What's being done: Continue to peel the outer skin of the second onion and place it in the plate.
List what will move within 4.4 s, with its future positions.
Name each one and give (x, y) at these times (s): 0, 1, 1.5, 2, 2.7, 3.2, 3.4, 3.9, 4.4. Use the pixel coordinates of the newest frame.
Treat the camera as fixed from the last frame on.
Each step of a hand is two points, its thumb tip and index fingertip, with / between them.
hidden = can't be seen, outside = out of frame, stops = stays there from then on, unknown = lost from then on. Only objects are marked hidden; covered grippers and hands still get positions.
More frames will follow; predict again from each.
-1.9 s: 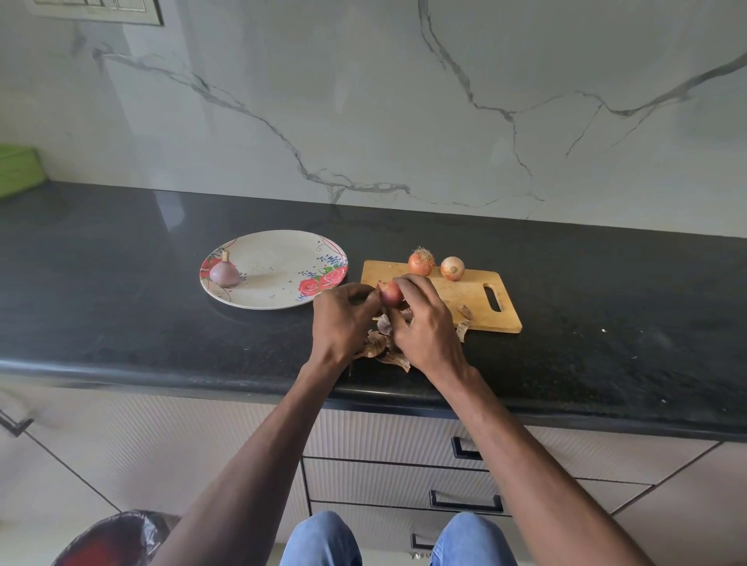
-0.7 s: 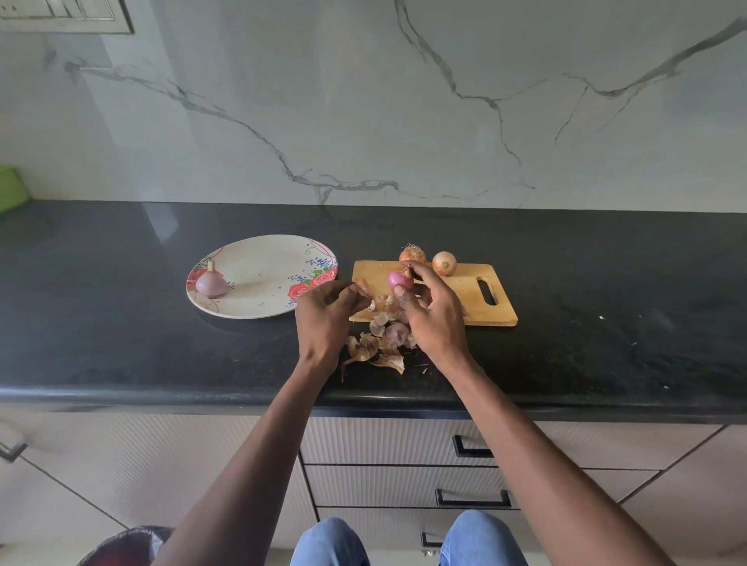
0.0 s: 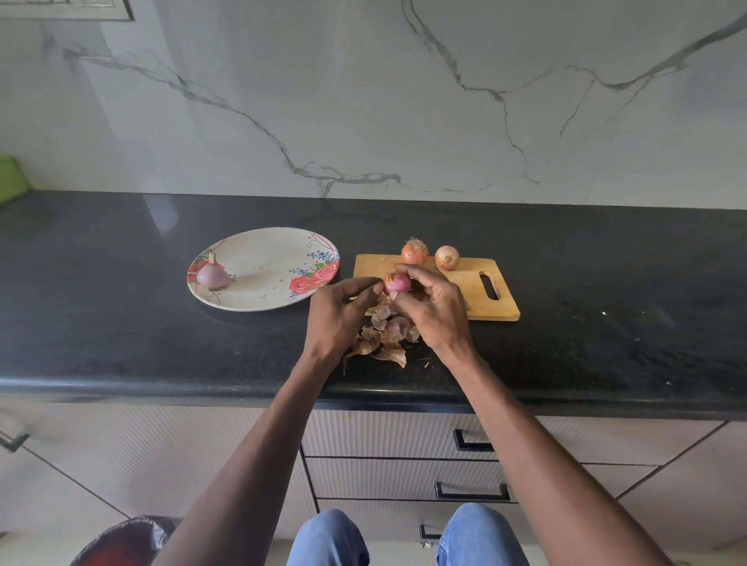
left hand: (380, 286)/(384, 279) (370, 290)/(379, 289) (364, 288)/(371, 287) (360, 283)/(360, 270) (376, 289)/(382, 292) (369, 289)/(378, 292) (370, 288)/(379, 292) (372, 293)/(382, 298) (365, 291)/(376, 293)

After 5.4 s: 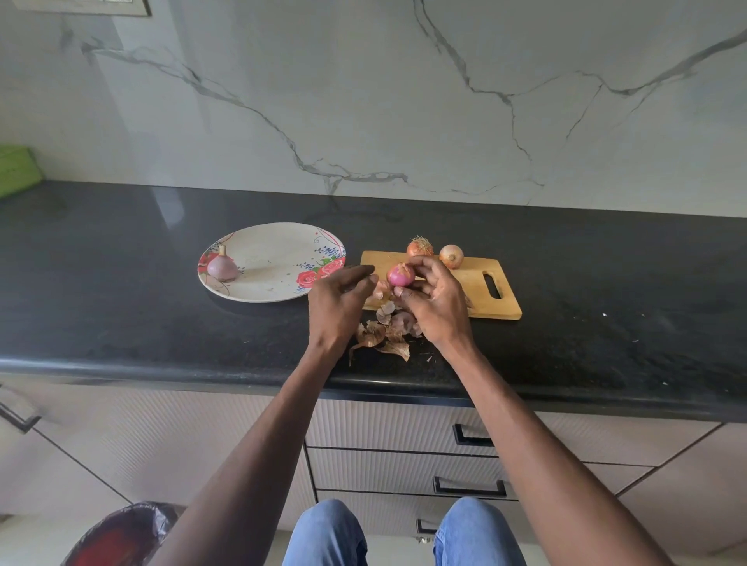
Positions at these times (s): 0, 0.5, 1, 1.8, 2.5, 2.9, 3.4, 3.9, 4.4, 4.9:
left hand: (373, 279)/(372, 266) (384, 285)/(385, 277) (383, 286)/(385, 278) (376, 283)/(380, 281) (365, 282)/(375, 283) (387, 282)/(391, 284) (379, 285)/(388, 286) (373, 287)/(383, 289) (370, 289)/(369, 274) (380, 283)/(384, 277)
right hand: (393, 291)/(407, 259) (399, 287)/(403, 261) (394, 291)/(401, 265) (391, 285)/(395, 271) (405, 279)/(401, 265) (391, 291)/(401, 268) (388, 292)/(401, 268) (393, 288)/(399, 260) (401, 284)/(405, 257) (400, 291)/(397, 263)

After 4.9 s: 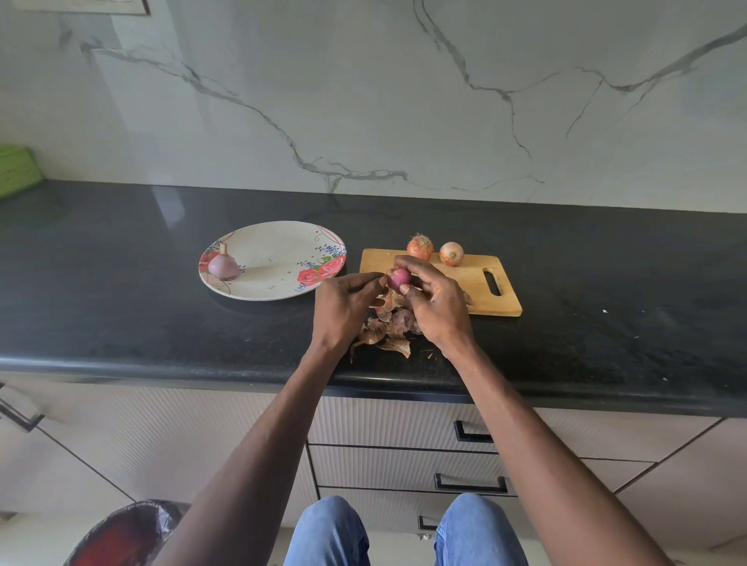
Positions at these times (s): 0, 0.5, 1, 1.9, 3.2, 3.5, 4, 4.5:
small red onion: (399, 278) (395, 278) (393, 280) (392, 280) (397, 274) (393, 275) (386, 282) (381, 286)
left hand: (380, 280)/(385, 275) (374, 282)/(384, 277) (375, 282)/(382, 283) (375, 287)/(385, 283) (360, 285)/(368, 282) (363, 268)/(365, 257) (375, 276)/(381, 271) (372, 277)/(386, 281)
right hand: (400, 288)/(397, 260) (397, 289)/(393, 260) (394, 291)/(392, 262) (392, 293)/(388, 264) (402, 280)/(408, 255) (404, 278)/(401, 266) (392, 287)/(395, 272) (389, 300)/(392, 292)

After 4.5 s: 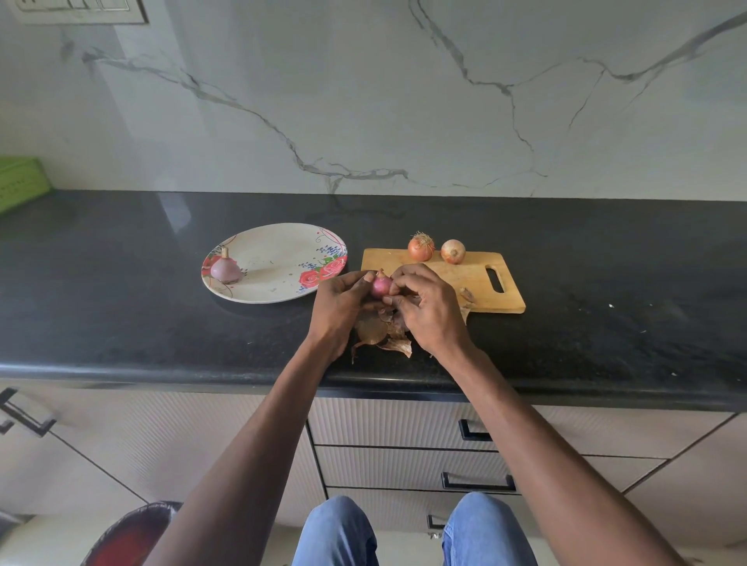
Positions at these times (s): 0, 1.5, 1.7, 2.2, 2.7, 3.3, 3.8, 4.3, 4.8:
small red onion: (382, 286) (377, 286) (379, 288) (381, 288) (377, 279) (361, 274) (375, 285) (380, 284) (371, 278)
left hand: (372, 277)/(386, 281) (366, 278)/(375, 280) (370, 279)/(379, 281) (373, 277)/(382, 282) (371, 271)/(377, 267) (346, 268)/(365, 276) (367, 267)/(379, 286) (374, 271)/(377, 283) (379, 278)/(364, 267)
right hand: (390, 299)/(392, 292) (397, 290)/(395, 275) (396, 292)/(391, 282) (397, 294)/(391, 293) (404, 288)/(400, 288) (415, 287)/(410, 281) (392, 288)/(389, 273) (400, 291)/(396, 293) (401, 285)/(399, 282)

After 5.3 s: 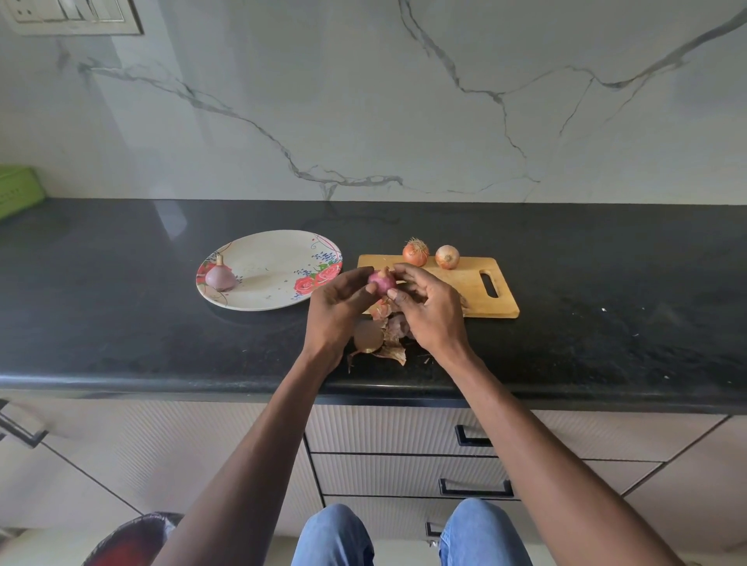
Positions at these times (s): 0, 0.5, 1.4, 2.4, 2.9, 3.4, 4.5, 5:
left hand: (381, 288)/(373, 271) (390, 290)/(387, 266) (361, 263)/(371, 276) (373, 266)/(379, 281) (366, 262)/(379, 286) (358, 263)/(368, 274) (373, 271)/(384, 268) (364, 268)/(379, 272)
right hand: (390, 291)/(395, 265) (398, 283)/(400, 270) (380, 279)/(377, 278) (391, 272)/(389, 273) (391, 272)/(388, 273) (395, 282)/(390, 269) (386, 277)/(391, 279) (389, 274)/(388, 277)

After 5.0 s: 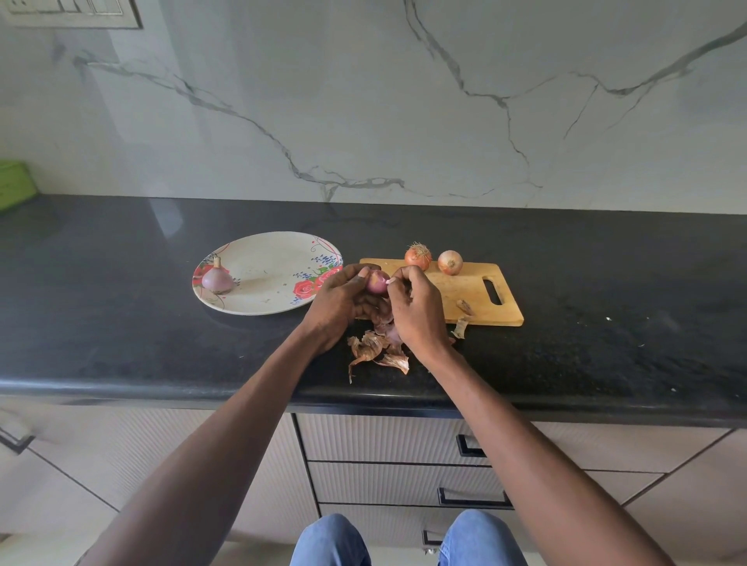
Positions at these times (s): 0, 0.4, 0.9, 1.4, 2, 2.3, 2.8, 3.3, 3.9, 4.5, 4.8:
left hand: (366, 273)/(381, 277) (365, 272)/(373, 273) (369, 275)/(374, 277) (366, 271)/(373, 276) (367, 269)/(378, 277) (376, 280)/(380, 277) (380, 283)/(382, 282) (377, 283)/(386, 283) (367, 279)/(384, 277) (365, 279)/(384, 271) (360, 273)/(372, 262)
right hand: (392, 279)/(391, 283) (395, 283)/(396, 275) (385, 283)/(391, 270) (376, 292)/(383, 272) (383, 282)/(385, 272) (389, 282)/(384, 289) (387, 288)/(396, 303) (386, 280)/(394, 296) (391, 282)/(390, 284) (404, 281)/(399, 293) (417, 278)/(415, 298)

